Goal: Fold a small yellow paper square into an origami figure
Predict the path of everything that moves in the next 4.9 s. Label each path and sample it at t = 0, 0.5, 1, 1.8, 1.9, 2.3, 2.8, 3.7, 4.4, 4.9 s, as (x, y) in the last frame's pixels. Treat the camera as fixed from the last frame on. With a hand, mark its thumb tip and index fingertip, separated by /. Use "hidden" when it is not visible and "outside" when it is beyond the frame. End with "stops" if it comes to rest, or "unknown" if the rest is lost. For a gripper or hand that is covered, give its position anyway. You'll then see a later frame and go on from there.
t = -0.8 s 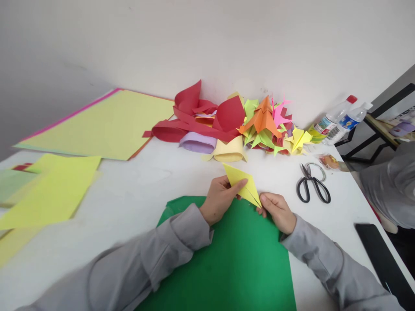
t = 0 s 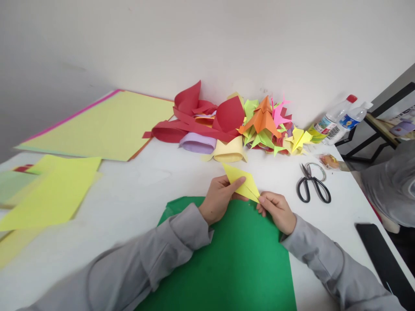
folded yellow origami paper: (244, 183) (245, 184) (245, 182) (248, 180) (248, 177) (247, 181) (246, 182) (248, 192) stops
left hand: (250, 180)/(249, 181) (243, 174)/(249, 180) (241, 172)/(249, 175) (247, 177)/(249, 178) (249, 181)/(250, 177) (249, 180)/(251, 174) (254, 186)/(254, 177) (258, 195)/(260, 193) (249, 179)/(250, 186) (240, 171)/(245, 179)
right hand: (258, 198)/(258, 211) (258, 198)/(256, 209) (261, 194)/(257, 205) (262, 195)/(259, 206) (264, 195)/(257, 201) (267, 199)/(259, 185) (266, 199)/(256, 190) (260, 197)/(257, 190) (257, 197)/(262, 204) (256, 198)/(263, 205)

